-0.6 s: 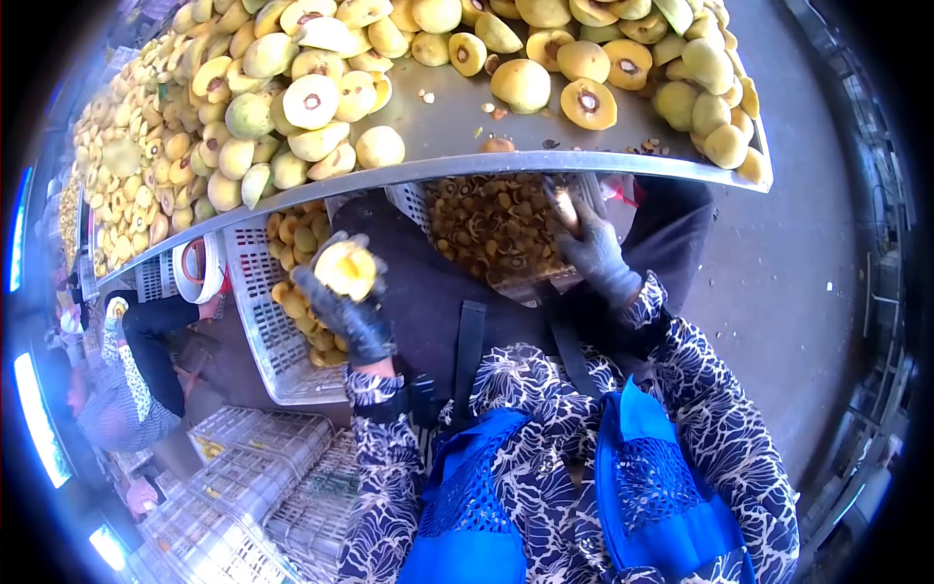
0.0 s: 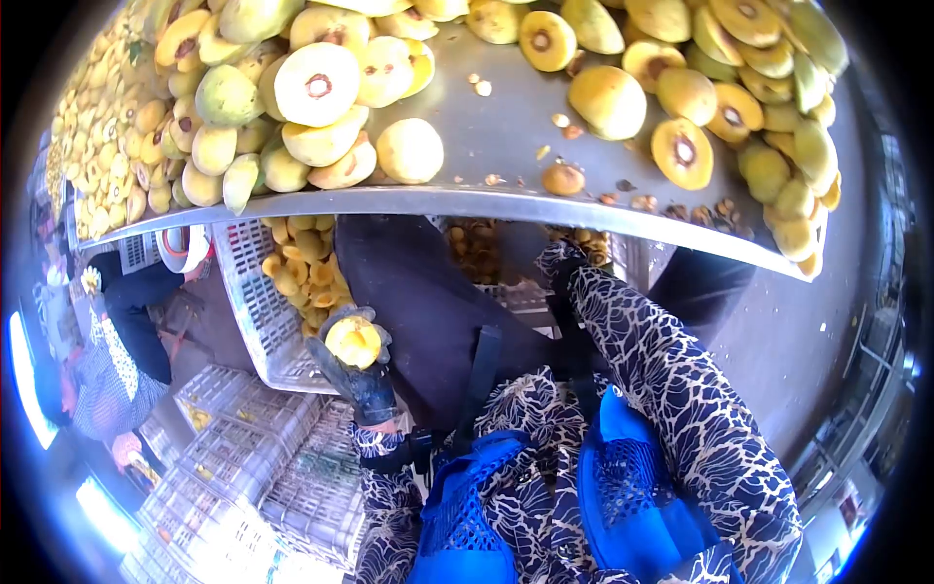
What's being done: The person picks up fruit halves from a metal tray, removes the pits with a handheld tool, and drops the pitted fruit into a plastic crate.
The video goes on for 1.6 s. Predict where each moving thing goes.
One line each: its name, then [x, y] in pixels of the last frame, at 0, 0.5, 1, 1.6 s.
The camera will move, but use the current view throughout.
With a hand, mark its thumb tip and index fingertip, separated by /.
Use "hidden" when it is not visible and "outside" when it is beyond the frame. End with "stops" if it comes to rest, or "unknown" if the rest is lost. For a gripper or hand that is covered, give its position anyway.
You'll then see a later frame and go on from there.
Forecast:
pitted yellow peach half: [353, 340] [336, 370] hidden hidden
handheld pitting tool: hidden hidden [526, 252] [631, 296]
left hand: [303, 344]/[344, 309] [306, 372]/[325, 352] [382, 288]/[344, 249] [632, 130]/[604, 96]
right hand: [487, 247]/[488, 234] [495, 256]/[494, 249] [538, 276]/[545, 261] [614, 327]/[619, 305]

